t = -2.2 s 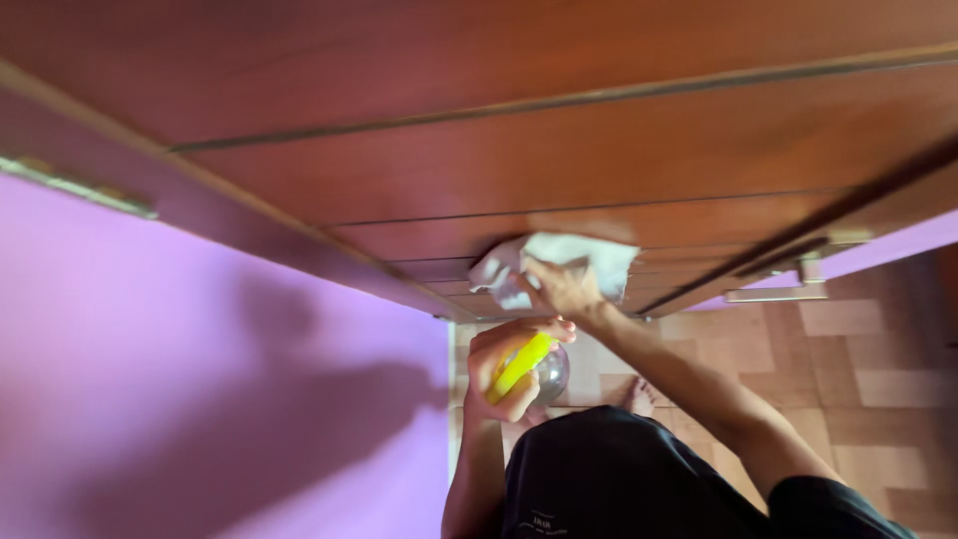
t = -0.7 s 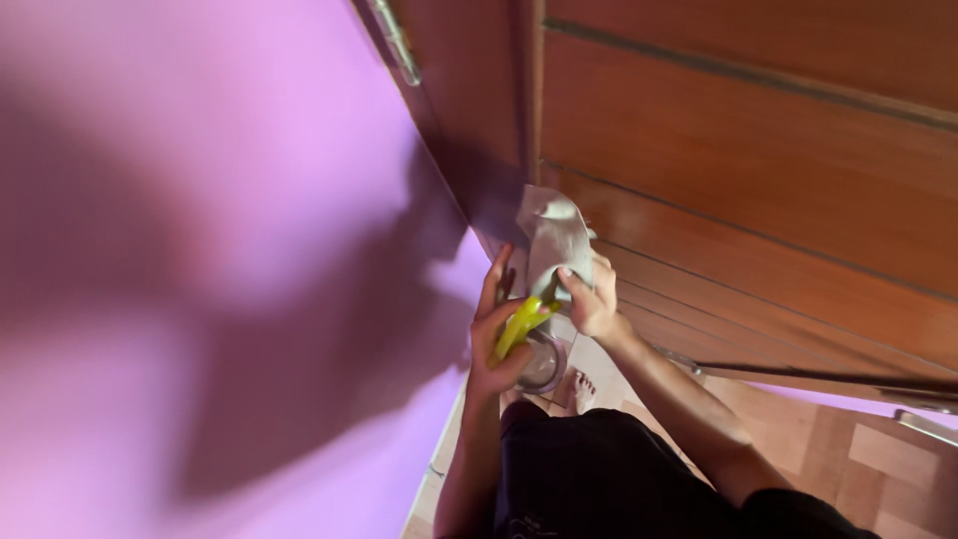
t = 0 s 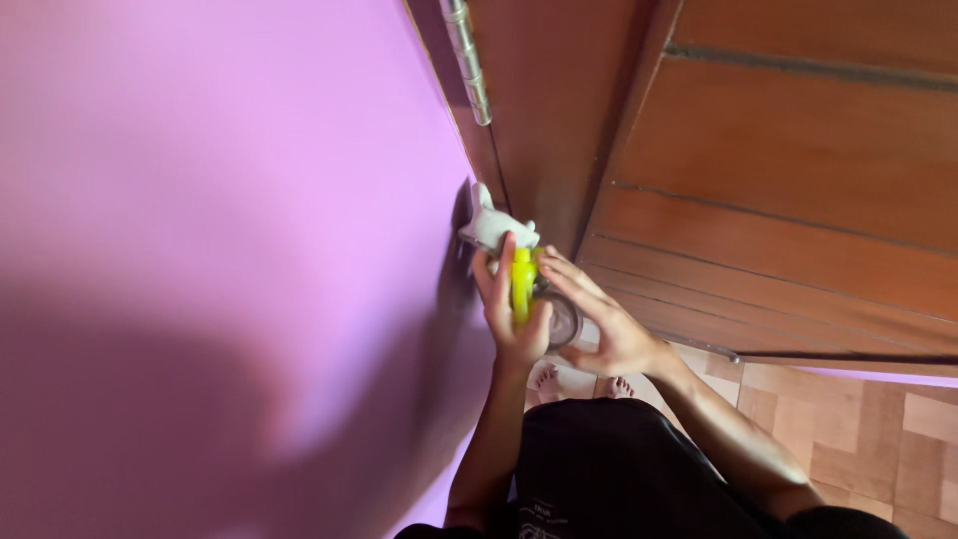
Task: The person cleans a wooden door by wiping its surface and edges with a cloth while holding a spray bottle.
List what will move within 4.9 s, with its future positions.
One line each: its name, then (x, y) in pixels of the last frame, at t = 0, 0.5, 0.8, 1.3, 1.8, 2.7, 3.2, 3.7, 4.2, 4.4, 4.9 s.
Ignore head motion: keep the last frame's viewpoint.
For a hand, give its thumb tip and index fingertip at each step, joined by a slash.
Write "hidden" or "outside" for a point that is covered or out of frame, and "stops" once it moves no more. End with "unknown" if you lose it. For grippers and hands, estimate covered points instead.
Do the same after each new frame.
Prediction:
grey cleaning cloth: (494, 226) (526, 197) (479, 203) (508, 219) (517, 160) (537, 232) (532, 187) (530, 173) (539, 235) (541, 201) (529, 256)
clear spray bottle with yellow trigger: (542, 305) (567, 288) (587, 282) (588, 286) (584, 304) (591, 298) (591, 298) (600, 295) (603, 292) (603, 292) (613, 293)
left hand: (544, 299)/(511, 239) (554, 295)/(545, 226) (550, 224)/(511, 200) (562, 237)/(537, 212) (581, 188)/(549, 161) (583, 247)/(555, 221) (572, 195)/(538, 168) (574, 190)/(541, 161) (579, 238)/(553, 211) (564, 205)/(536, 178) (557, 244)/(541, 231)
right hand: (559, 347)/(544, 269) (552, 311)/(574, 240) (574, 303)/(608, 227) (572, 295)/(590, 230) (569, 321)/(582, 257) (578, 314)/(584, 250) (576, 311)/(579, 253) (585, 310)/(591, 246) (588, 308)/(598, 243) (588, 309)/(600, 244) (601, 308)/(610, 245)

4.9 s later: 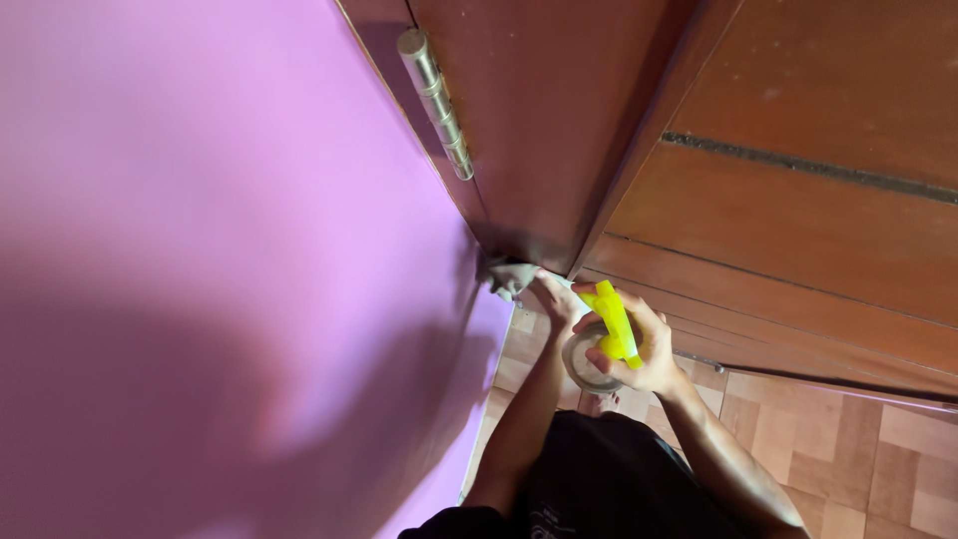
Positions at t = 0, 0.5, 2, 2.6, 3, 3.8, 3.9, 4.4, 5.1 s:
grey cleaning cloth: (518, 280) (510, 263) (526, 283) (523, 263) (564, 297) (608, 350) (602, 345) (595, 374) (700, 374)
clear spray bottle with yellow trigger: (602, 341) (614, 344) (658, 374) (663, 386) (669, 392) (670, 428) (662, 434) (678, 476) (775, 478)
left hand: (547, 270)/(530, 253) (524, 256)/(505, 238) (523, 267)/(507, 260) (581, 269)/(554, 254) (559, 274)/(560, 274) (601, 357)/(607, 343) (585, 343)/(596, 338) (551, 313)/(559, 305) (620, 370)/(608, 316)
right hand: (588, 355)/(600, 292) (599, 358)/(609, 293) (643, 387)/(640, 325) (649, 398)/(650, 336) (654, 405)/(656, 341) (654, 439)/(654, 363) (648, 445)/(650, 364) (670, 486)/(681, 398) (762, 478)/(788, 429)

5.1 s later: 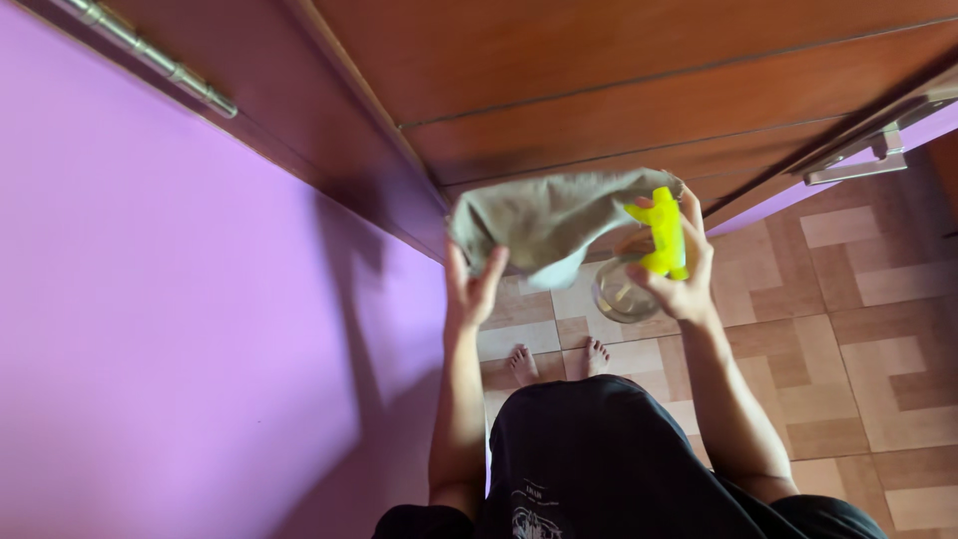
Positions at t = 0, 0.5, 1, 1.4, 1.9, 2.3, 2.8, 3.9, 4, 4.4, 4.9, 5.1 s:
grey cleaning cloth: (554, 217) (609, 279) (646, 263) (665, 269) (696, 211) (637, 184) (643, 203) (648, 207) (659, 192) (652, 202) (653, 210) (613, 203)
clear spray bottle with yellow trigger: (639, 266) (599, 282) (601, 286) (599, 277) (560, 243) (539, 218) (575, 228) (649, 235) (623, 238) (536, 260) (493, 276) (506, 276)
left hand: (498, 249)/(470, 211) (608, 348)/(593, 247) (622, 317)/(617, 262) (604, 282)/(605, 246) (550, 241)/(563, 213) (539, 224)/(539, 179) (573, 228)/(593, 208) (640, 248)/(649, 226) (617, 249)/(627, 226) (532, 265)/(540, 241) (491, 281)/(502, 251) (503, 281)/(514, 252)
right hand: (628, 271)/(635, 225) (569, 307)/(598, 221) (645, 271)/(638, 239) (676, 246)/(673, 247) (728, 214)/(701, 196) (564, 207)/(578, 178) (566, 232)/(591, 196) (640, 199)/(650, 199) (613, 211)/(637, 200) (561, 195)/(581, 184) (582, 202)/(589, 193) (543, 238)/(543, 240)

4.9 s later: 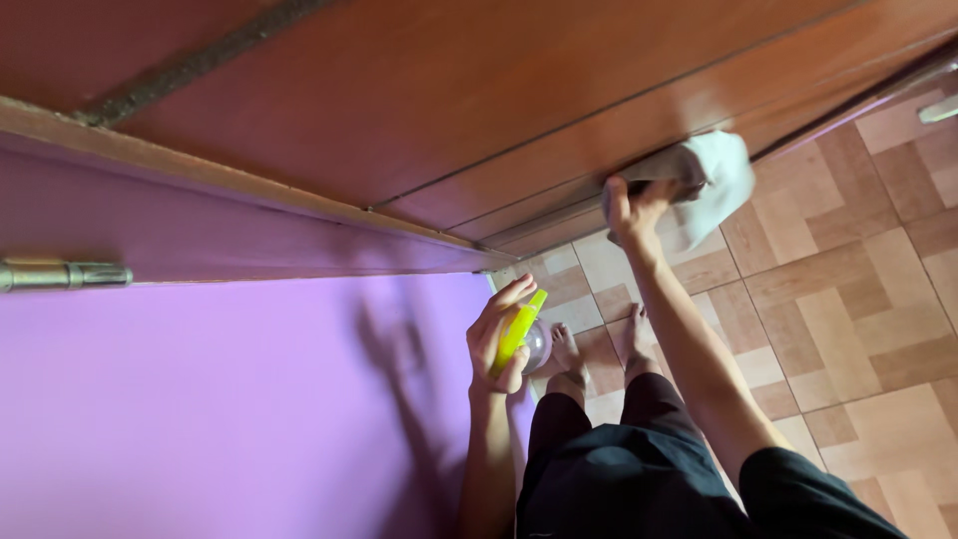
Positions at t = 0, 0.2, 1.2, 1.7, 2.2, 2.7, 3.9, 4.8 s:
grey cleaning cloth: (693, 180) (641, 178) (622, 213) (713, 167) (732, 158) (753, 148) (695, 169) (649, 191)
clear spray bottle with yellow trigger: (525, 337) (541, 337) (535, 323) (589, 295) (649, 270) (690, 252) (648, 257) (584, 312)
left hand: (523, 343)/(529, 303) (539, 344)/(545, 303) (535, 330)/(540, 292) (587, 299)/(592, 269) (644, 275)/(654, 247) (685, 258)/(695, 229) (644, 261)/(654, 235) (577, 319)/(577, 284)
right hand: (604, 187)/(611, 174) (566, 236)/(566, 237) (550, 217)/(560, 200) (617, 175)/(635, 161) (674, 157)/(695, 143) (697, 142)/(720, 127) (647, 189)/(664, 171) (529, 230)/(524, 212)

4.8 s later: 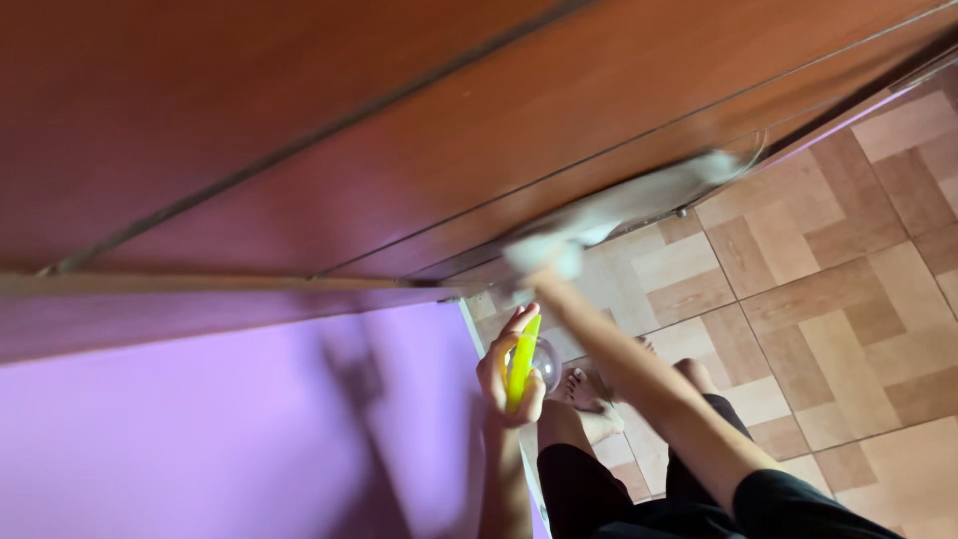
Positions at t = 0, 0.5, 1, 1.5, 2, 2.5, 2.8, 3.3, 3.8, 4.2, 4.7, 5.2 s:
grey cleaning cloth: (617, 210) (733, 158) (700, 127) (797, 115) (689, 70) (711, 106) (770, 62) (657, 351) (601, 278) (585, 290) (722, 237) (846, 242)
clear spray bottle with yellow trigger: (531, 364) (555, 384) (629, 395) (726, 404) (687, 423) (535, 449) (495, 458) (520, 434) (523, 427) (525, 406) (562, 425) (672, 386)
left hand: (525, 372)/(519, 330) (544, 392)/(542, 346) (613, 408)/(616, 350) (697, 403)/(713, 340) (660, 420)/(677, 359) (512, 444)/(530, 390) (476, 453)/(491, 394) (503, 417)/(548, 348) (463, 408)/(504, 337) (449, 369)/(475, 298) (512, 393)/(538, 328) (611, 358)/(642, 293)
right hand: (480, 258)/(475, 237) (626, 198)/(625, 172) (626, 162)/(641, 124) (659, 180)/(679, 108) (674, 164)/(717, 42) (580, 161)/(618, 86) (622, 114)/(634, 113) (642, 233)/(633, 197) (660, 255)/(633, 206) (621, 299)/(585, 266) (801, 204)/(761, 153) (950, 193)/(877, 135)

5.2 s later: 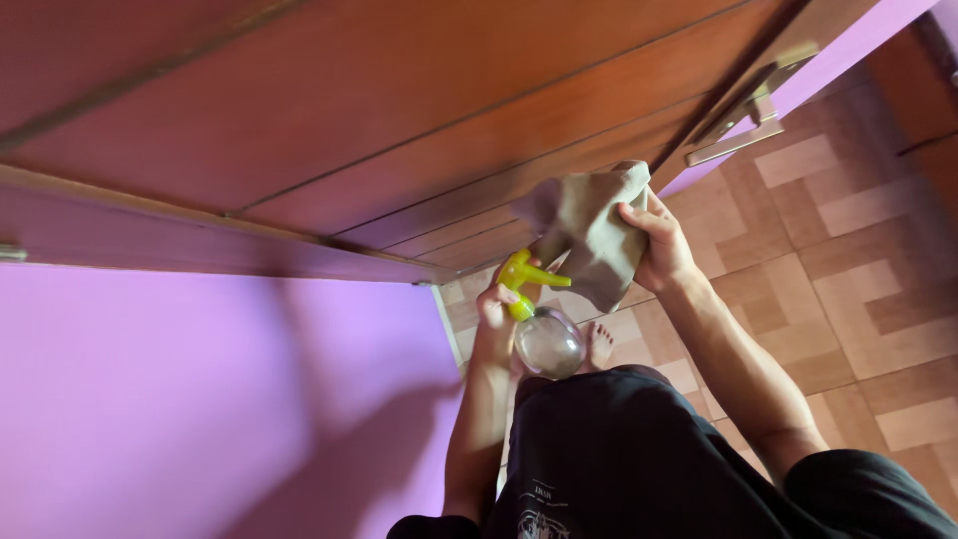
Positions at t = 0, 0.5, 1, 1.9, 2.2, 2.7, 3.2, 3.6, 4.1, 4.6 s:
grey cleaning cloth: (593, 229) (613, 210) (605, 242) (590, 244) (613, 237) (580, 243) (612, 179) (537, 132) (512, 180) (558, 168)
clear spray bottle with yellow trigger: (540, 320) (532, 308) (505, 331) (619, 355) (577, 352) (508, 316) (426, 306) (401, 316) (412, 294) (452, 270)
left hand: (505, 302)/(527, 263) (506, 302)/(502, 249) (494, 324)/(498, 273) (624, 355)/(646, 310) (568, 353)/(584, 312) (491, 310)/(520, 267) (418, 309)/(440, 272) (392, 311)/(427, 267) (411, 294)/(435, 258) (445, 267)/(470, 229)
right hand: (623, 207)/(610, 178) (664, 191)/(681, 163) (683, 237)/(664, 204) (646, 210)/(610, 200) (641, 213)/(617, 199) (629, 226)/(606, 206) (639, 190)/(635, 148) (481, 159)/(490, 136) (486, 189)/(497, 170) (500, 186)/(511, 167)

